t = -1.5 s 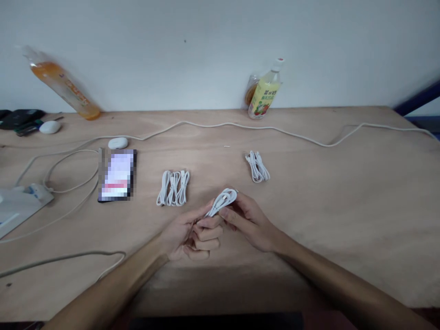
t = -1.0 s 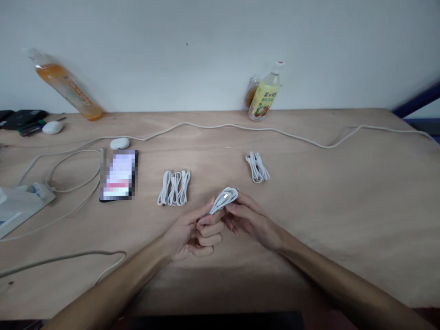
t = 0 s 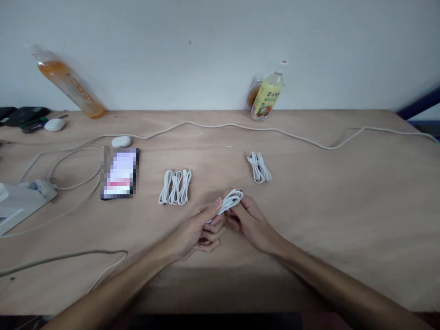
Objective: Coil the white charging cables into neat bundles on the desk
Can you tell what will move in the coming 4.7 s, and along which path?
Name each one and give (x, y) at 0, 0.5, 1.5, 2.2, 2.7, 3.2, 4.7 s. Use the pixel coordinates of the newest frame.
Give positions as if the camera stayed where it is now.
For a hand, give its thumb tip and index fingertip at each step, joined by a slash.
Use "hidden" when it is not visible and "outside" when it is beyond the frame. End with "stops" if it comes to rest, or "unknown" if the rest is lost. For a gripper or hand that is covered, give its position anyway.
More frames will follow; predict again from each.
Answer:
coiled white charging cable: (225, 204) (226, 203) (224, 210) (225, 211) (225, 211) (226, 213) (223, 220)
left hand: (226, 197)/(212, 225) (231, 210)/(228, 211) (231, 205)/(228, 203) (226, 207)/(226, 186) (230, 202)/(222, 187) (230, 202)/(223, 188) (231, 205)/(230, 210)
right hand: (221, 196)/(227, 213) (221, 196)/(227, 214) (223, 199)/(230, 214) (222, 198)/(227, 213) (223, 198)/(233, 214) (225, 200)/(233, 218) (227, 208)/(237, 227)

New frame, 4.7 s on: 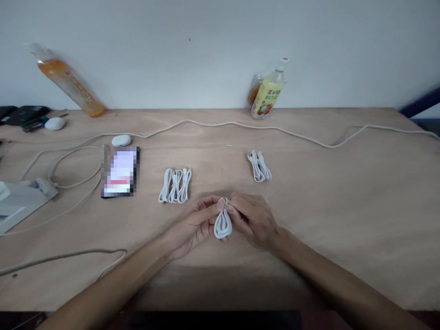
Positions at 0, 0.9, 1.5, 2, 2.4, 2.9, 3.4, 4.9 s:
coiled white charging cable: (223, 218) (226, 212) (225, 208) (228, 209) (227, 204) (230, 212) (224, 203) (220, 198)
left hand: (230, 203)/(230, 209) (235, 216)/(231, 246) (222, 210)/(216, 202) (218, 211)/(230, 204) (228, 210)/(228, 207) (233, 205)/(233, 208) (224, 198)/(227, 198) (225, 194)/(225, 194)
right hand: (227, 207)/(236, 225) (232, 207)/(240, 227) (230, 202)/(238, 221) (226, 198)/(236, 216) (230, 199)/(240, 216) (232, 200)/(243, 218) (232, 193)/(237, 210) (230, 197)/(224, 198)

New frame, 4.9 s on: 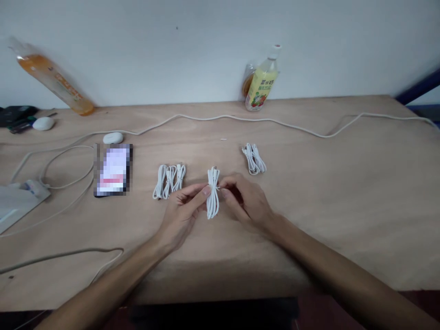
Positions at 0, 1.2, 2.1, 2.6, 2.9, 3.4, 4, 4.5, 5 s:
coiled white charging cable: (213, 192) (212, 192) (218, 203) (218, 202) (218, 202) (219, 197) (220, 197) (218, 197) (216, 194)
left hand: (217, 188)/(218, 188) (217, 192)/(221, 188) (229, 211)/(225, 207) (230, 208)/(228, 206) (226, 209)/(227, 199) (224, 208)/(231, 199) (223, 203)/(224, 191) (221, 198)/(223, 193) (219, 199)/(221, 194)
right hand: (223, 191)/(217, 192) (222, 195)/(218, 191) (216, 192)/(218, 193) (216, 188)/(221, 191) (217, 191)/(221, 193) (217, 194)/(222, 196) (218, 187)/(224, 191) (213, 188)/(224, 191) (213, 189)/(219, 188)

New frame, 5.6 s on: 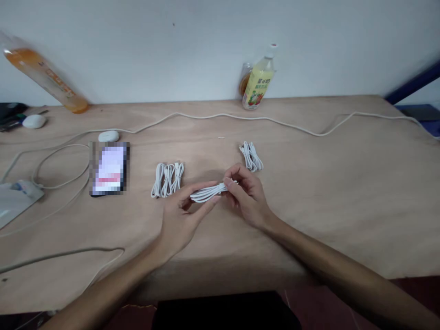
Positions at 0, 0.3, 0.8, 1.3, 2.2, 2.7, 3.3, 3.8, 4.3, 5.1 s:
coiled white charging cable: (213, 191) (215, 193) (214, 184) (217, 187) (216, 190) (218, 184) (214, 184) (211, 187) (208, 191) (210, 192)
left hand: (221, 197)/(219, 184) (219, 199)/(220, 186) (210, 187)/(208, 184) (211, 189)/(211, 189) (213, 186)/(206, 192) (213, 191)/(210, 181) (208, 185)/(207, 183) (212, 190)/(216, 185) (209, 181)/(214, 180) (213, 190)/(210, 196)
right hand: (221, 177)/(227, 185) (222, 179)/(225, 190) (214, 187)/(216, 181) (212, 192)/(213, 188) (211, 196)/(216, 191) (215, 189)/(216, 182) (212, 194)/(213, 184) (211, 194)/(214, 196) (214, 188)/(216, 191) (213, 188)/(221, 202)

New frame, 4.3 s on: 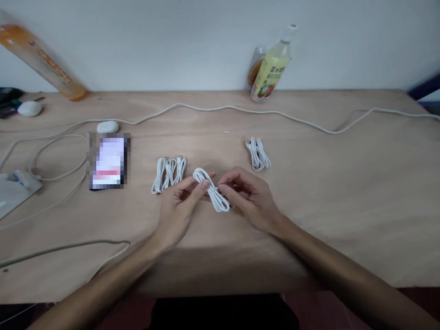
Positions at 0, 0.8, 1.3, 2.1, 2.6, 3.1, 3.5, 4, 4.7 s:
coiled white charging cable: (212, 190) (213, 190) (214, 194) (215, 199) (212, 196) (212, 197) (212, 196) (211, 204) (219, 184)
left hand: (212, 180)/(218, 178) (217, 189)/(213, 195) (219, 185)/(219, 184) (224, 185)/(224, 194) (221, 184)/(219, 188) (220, 183)/(221, 187) (220, 184)/(220, 186) (227, 188)/(227, 181) (225, 190)/(223, 182)
right hand: (218, 187)/(219, 190) (217, 187)/(225, 202) (217, 192)/(223, 205) (223, 194)/(220, 205) (221, 194)/(218, 194) (220, 193)/(217, 193) (222, 192)/(218, 194) (221, 184)/(217, 190) (230, 167)/(234, 183)

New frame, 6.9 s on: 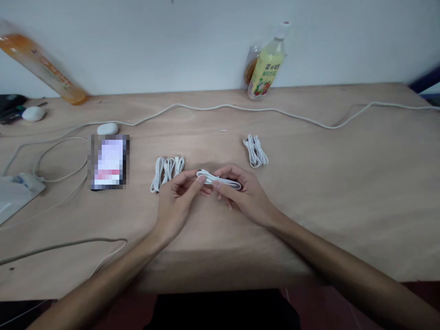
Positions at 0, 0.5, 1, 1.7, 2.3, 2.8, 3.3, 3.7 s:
coiled white charging cable: (219, 181) (219, 181) (219, 180) (209, 179) (209, 182) (209, 179) stops
left hand: (209, 176)/(209, 177) (211, 177)/(208, 178) (207, 177)/(208, 163) (201, 173)/(200, 158) (210, 180)/(201, 165) (211, 182)/(202, 167) (215, 184)/(209, 183) (210, 180)/(205, 170)
right hand: (212, 184)/(214, 182) (214, 184)/(217, 182) (216, 183)/(217, 180) (215, 178)/(208, 197) (211, 188)/(206, 198) (209, 189)/(210, 196) (204, 197)/(219, 192) (212, 186)/(208, 195)

